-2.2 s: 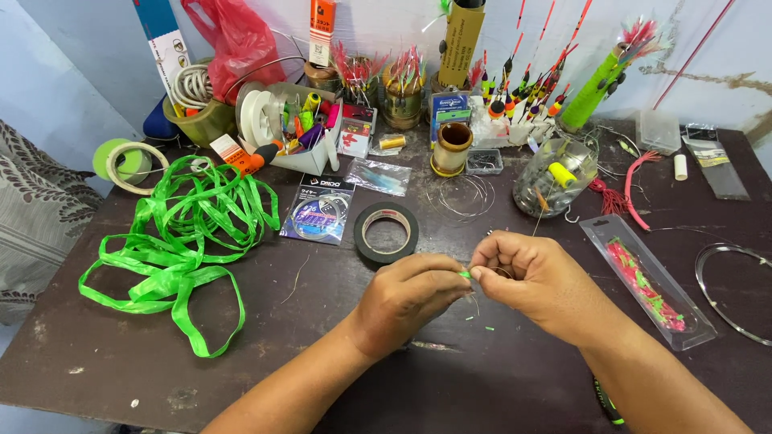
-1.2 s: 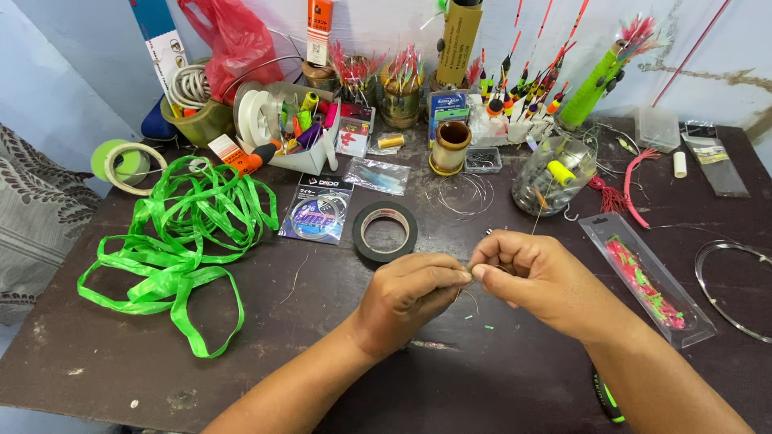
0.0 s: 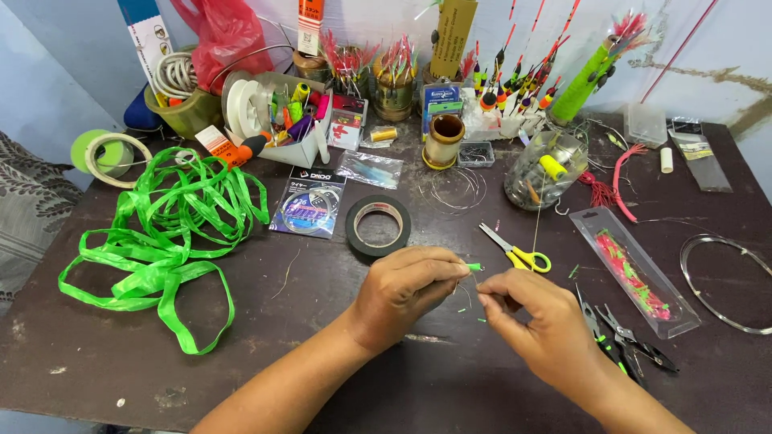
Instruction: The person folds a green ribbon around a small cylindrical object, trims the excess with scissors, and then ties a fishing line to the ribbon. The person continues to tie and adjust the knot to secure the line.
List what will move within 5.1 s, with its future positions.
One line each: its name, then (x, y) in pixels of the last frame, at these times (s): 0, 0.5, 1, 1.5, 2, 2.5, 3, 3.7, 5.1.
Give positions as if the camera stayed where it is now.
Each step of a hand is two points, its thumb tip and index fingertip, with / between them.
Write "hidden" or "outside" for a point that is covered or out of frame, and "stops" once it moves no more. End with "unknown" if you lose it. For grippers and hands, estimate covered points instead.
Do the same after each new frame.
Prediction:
thin yellow-green tying line: (536, 235) (539, 220) (474, 252) (534, 234) (538, 215) (527, 227) (541, 235) (527, 226) (527, 214)
right hand: (483, 300)/(479, 299) (493, 269)/(490, 271) (482, 243)/(474, 243) (480, 298)/(484, 307) (491, 260)/(490, 266) (482, 274)/(472, 276) (491, 302)/(494, 308) (485, 271)/(475, 270) (472, 256)/(472, 259)

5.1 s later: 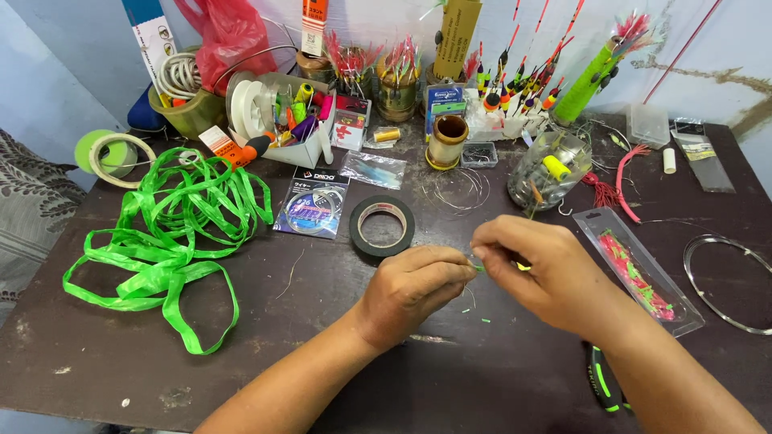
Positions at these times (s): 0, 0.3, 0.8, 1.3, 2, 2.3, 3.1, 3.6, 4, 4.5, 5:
thin yellow-green tying line: (533, 212) (531, 208) (528, 222) (535, 235) (532, 214) (527, 220) (520, 228) stops
right hand: (479, 254)/(479, 257) (476, 247)/(471, 250) (485, 272)/(477, 268) (483, 300)/(482, 296) (481, 253)/(475, 253) (486, 269)/(476, 260) (486, 283)/(485, 265) (487, 276)/(483, 274) (486, 279)/(487, 273) (484, 290)/(484, 278) (484, 282)/(481, 274)

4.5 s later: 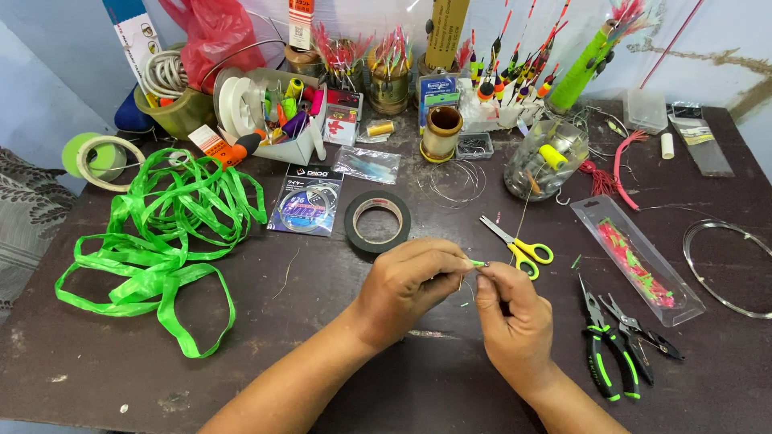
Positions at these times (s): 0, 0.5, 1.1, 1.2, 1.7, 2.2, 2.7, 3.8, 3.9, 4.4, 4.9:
small green ribbon lure: (476, 264) (478, 263) (477, 262) (476, 262) (475, 260) (469, 254) (470, 253) (469, 252) (468, 252) (470, 253) (457, 252)
thin yellow-green tying line: (520, 224) (519, 221) (516, 219) (517, 219) (518, 216) (515, 211) (519, 219) (461, 237) (462, 241) (529, 227) (531, 216)
left hand: (463, 275)/(467, 267) (466, 273)/(468, 267) (468, 271)/(470, 266) (468, 271)/(471, 269) (463, 268)/(467, 265) (459, 260)/(465, 257) (457, 259)/(461, 253) (455, 255)/(462, 256) (456, 255)/(460, 258) (457, 260)/(459, 256) (452, 260)/(455, 258)
right hand: (482, 284)/(481, 272) (481, 276)/(477, 268) (485, 268)/(484, 266) (484, 270)/(485, 266) (481, 268)/(479, 262) (475, 260)/(472, 252) (477, 274)/(476, 267) (463, 233)/(453, 232) (464, 241)/(453, 234) (473, 282)/(471, 278) (467, 265)/(466, 272)

